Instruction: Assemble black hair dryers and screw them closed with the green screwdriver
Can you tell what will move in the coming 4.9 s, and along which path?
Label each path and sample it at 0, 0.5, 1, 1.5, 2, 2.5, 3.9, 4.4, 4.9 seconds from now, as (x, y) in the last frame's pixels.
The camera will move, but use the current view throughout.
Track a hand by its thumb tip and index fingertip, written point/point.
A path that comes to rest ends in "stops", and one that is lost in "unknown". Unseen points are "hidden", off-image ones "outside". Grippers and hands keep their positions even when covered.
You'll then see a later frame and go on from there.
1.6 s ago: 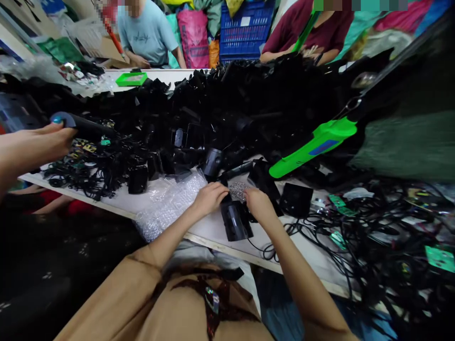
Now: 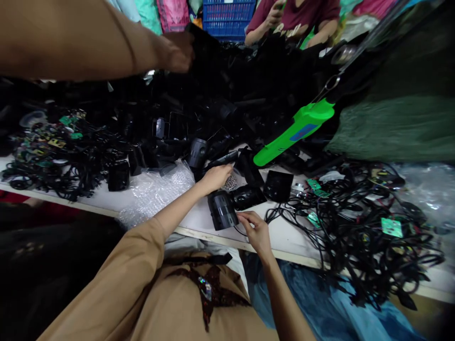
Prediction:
green electric screwdriver: (295, 132) (295, 132) (295, 132) (295, 132) (295, 132) (295, 132) (297, 164) (281, 180) hidden
left hand: (228, 174)/(230, 174) (198, 206)/(200, 204) (218, 225)/(219, 225) (209, 224)/(211, 214) (217, 228)/(217, 209) (222, 235)/(213, 198) (224, 230)/(225, 200) stops
right hand: (240, 216)/(236, 215) (239, 227)/(236, 215) (232, 232)/(235, 215) (229, 233)/(237, 214) (217, 229)/(230, 207) (217, 229)/(227, 208) (263, 173)/(261, 160) (254, 185)/(244, 174) unknown

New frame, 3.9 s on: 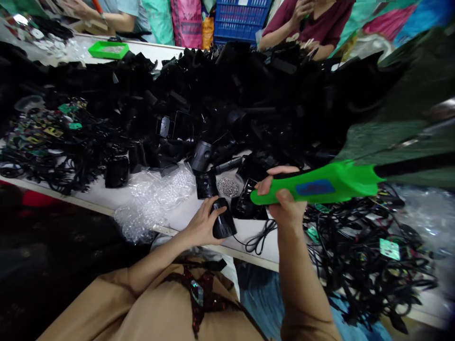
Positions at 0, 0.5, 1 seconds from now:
green electric screwdriver: (316, 185) (297, 200) hidden
right hand: (276, 188)/(272, 173) (263, 200)/(252, 185) unknown

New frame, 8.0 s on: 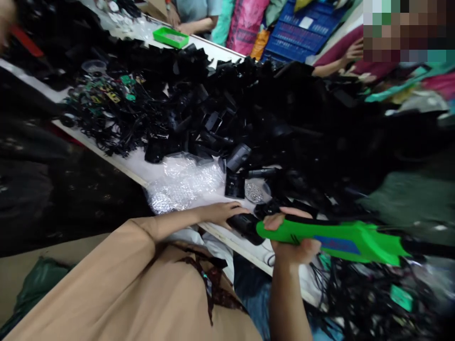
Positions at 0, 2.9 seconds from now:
green electric screwdriver: (334, 242) (392, 288)
right hand: (314, 244)/(286, 214) (362, 285)/(308, 231)

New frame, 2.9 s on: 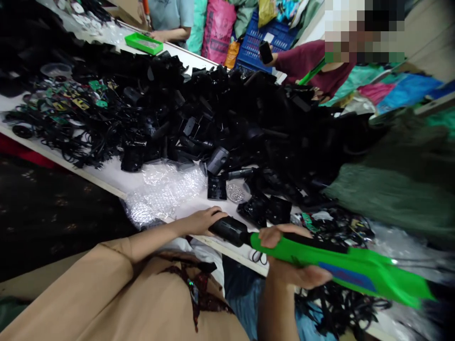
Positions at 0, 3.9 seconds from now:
green electric screwdriver: (341, 267) (340, 229)
right hand: (320, 269)/(277, 225) (299, 237)/(275, 213)

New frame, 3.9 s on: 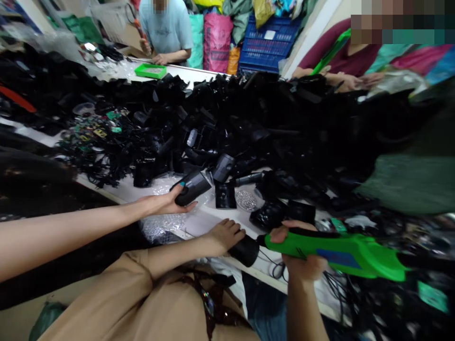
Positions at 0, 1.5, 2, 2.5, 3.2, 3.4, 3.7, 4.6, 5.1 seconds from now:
black hair dryer housing: (244, 249) (245, 251) (244, 253) (239, 249) (241, 242) (249, 239) (251, 238) (238, 246) (239, 239)
green electric screwdriver: (334, 252) (294, 240) (303, 244) (316, 213) (331, 176) stops
left hand: (231, 256)/(245, 232) (235, 253)/(245, 234) (235, 255)/(243, 235) (231, 265)/(239, 229) (240, 244)/(239, 217) (233, 216)/(241, 217) (242, 235)/(242, 214) (233, 260)/(235, 226) (207, 148)/(209, 145)
right hand: (313, 254)/(285, 224) (290, 247)/(268, 227) (293, 242)/(272, 224) unknown

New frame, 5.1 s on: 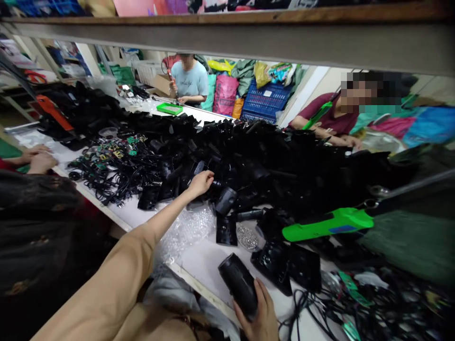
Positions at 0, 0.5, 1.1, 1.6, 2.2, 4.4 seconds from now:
black hair dryer housing: (240, 284) (241, 281) (242, 285) (251, 273) (249, 275) (242, 271)
small black plastic handle cover: hidden (203, 161) (207, 170) (222, 269) (236, 271) (232, 275)
left hand: (215, 180)/(216, 177) (209, 159)/(208, 159) (204, 171)/(205, 173) (218, 265)/(219, 266) (236, 274)/(232, 269) unknown
right hand: (239, 299)/(257, 281) (237, 296)/(260, 279) (237, 295)/(263, 278) (246, 285)/(264, 271) (240, 286)/(256, 273) (289, 224)/(300, 215)

